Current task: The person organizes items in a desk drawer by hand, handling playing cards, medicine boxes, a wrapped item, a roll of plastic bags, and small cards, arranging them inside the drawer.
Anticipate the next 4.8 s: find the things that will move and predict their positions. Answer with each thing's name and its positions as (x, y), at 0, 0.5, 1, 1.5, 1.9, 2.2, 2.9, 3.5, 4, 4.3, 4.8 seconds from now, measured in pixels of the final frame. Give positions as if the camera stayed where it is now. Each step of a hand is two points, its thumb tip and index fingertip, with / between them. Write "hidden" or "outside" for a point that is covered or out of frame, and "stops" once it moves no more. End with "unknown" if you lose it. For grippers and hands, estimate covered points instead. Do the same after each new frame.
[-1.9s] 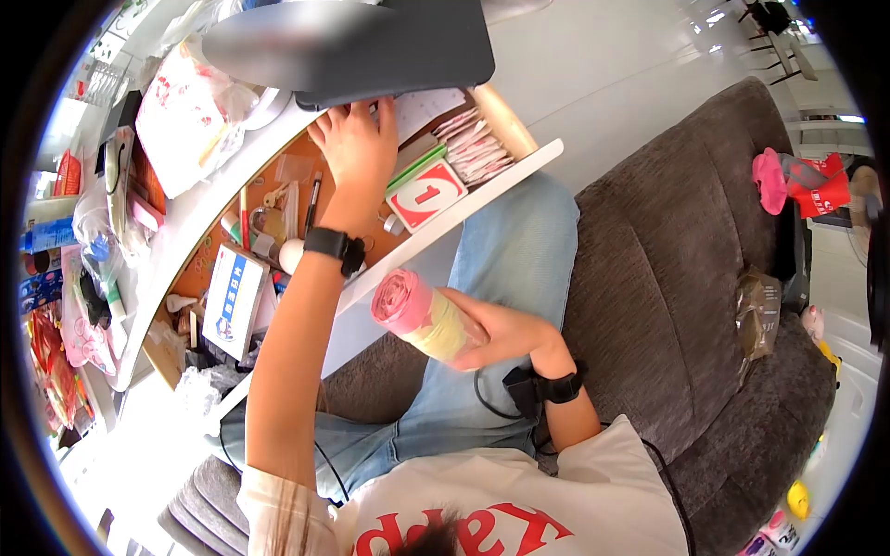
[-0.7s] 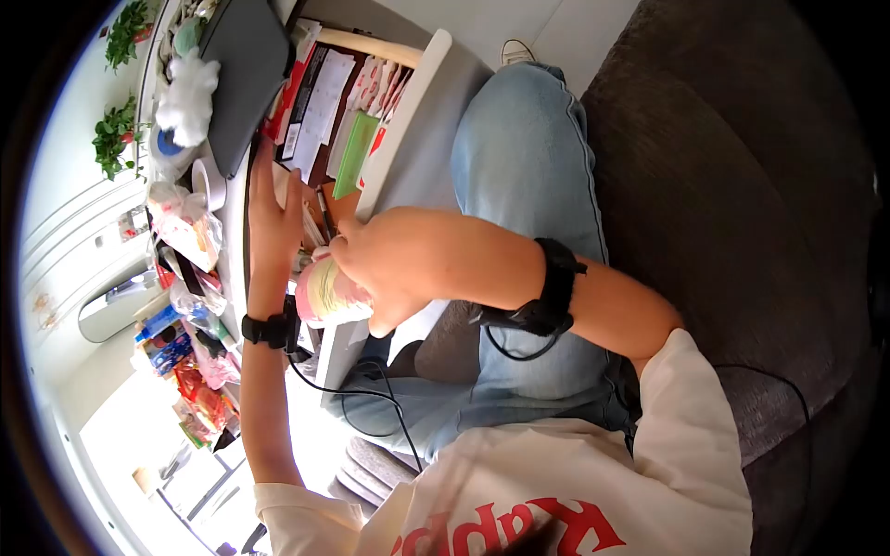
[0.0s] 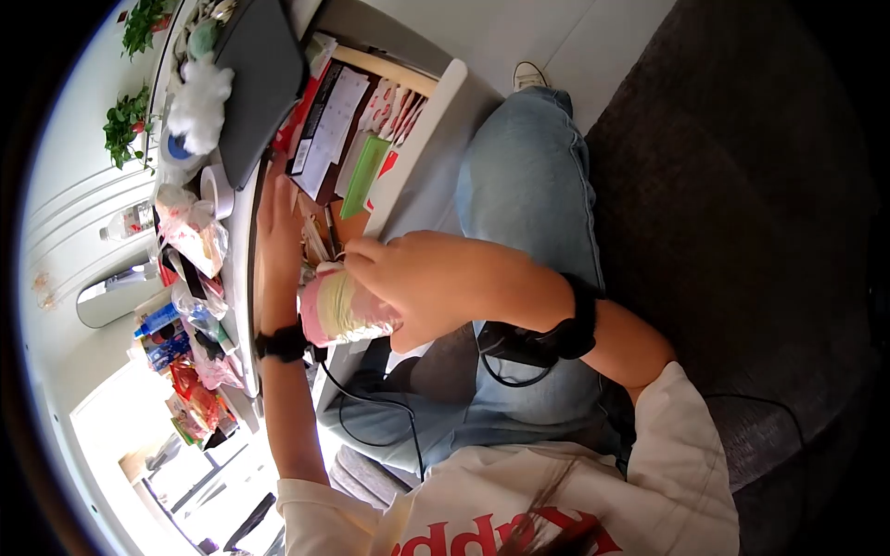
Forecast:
pink and yellow roll of plastic bags: (350, 307) (307, 310) (306, 278) (334, 257) stops
left hand: (300, 178)/(277, 151) (309, 334)/(300, 273) (320, 292)/(297, 254) (292, 181)/(274, 164) (313, 153)/(289, 135) (307, 158)/(290, 136) (297, 141)/(279, 137) (289, 149)/(284, 143) (290, 150)/(281, 141) (290, 153)/(280, 144) (296, 163)/(287, 146)
right hand: (406, 329)/(373, 270) (305, 252)/(295, 202) (343, 57)/(354, 50) (323, 62)/(326, 52) (355, 61)/(344, 55) (331, 60)/(325, 54) (331, 90)/(324, 75) (333, 93)/(331, 61) (316, 79)/(309, 70) (325, 96)/(313, 74) (315, 102)/(310, 85)

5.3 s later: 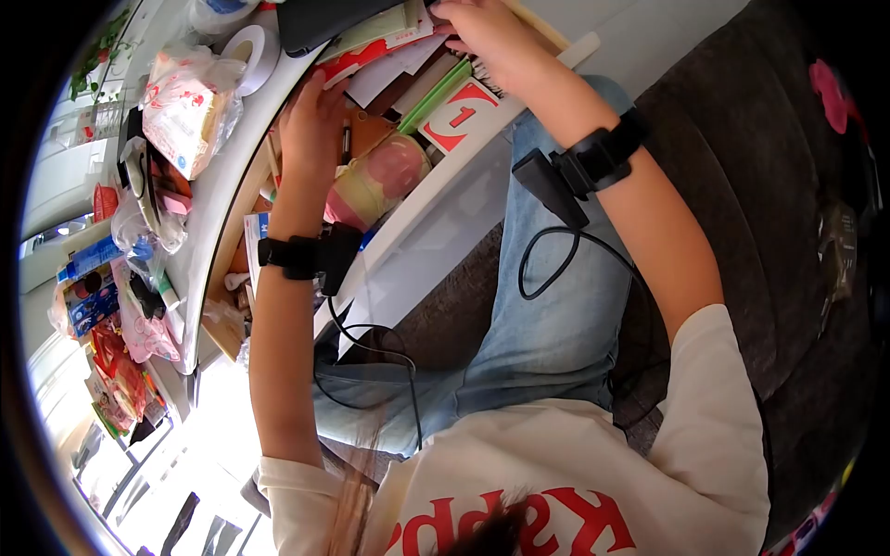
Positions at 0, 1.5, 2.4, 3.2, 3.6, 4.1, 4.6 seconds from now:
stack of green and red cards: (375, 40) (378, 85) (393, 44) (391, 49) (366, 69) (367, 70) (373, 74)
left hand: (317, 80)/(319, 70) (384, 92)/(354, 51) (371, 78)/(359, 36) (361, 90)/(360, 46) (347, 91)/(319, 74) (353, 97)/(330, 84) (356, 103)/(335, 92)
right hand: (435, 14)/(437, 5) (444, 70)/(425, 44) (432, 33)/(430, 0) (399, 19)/(402, 3) (379, 2)/(392, 12) (372, 9)/(386, 2) (409, 36)/(400, 5)

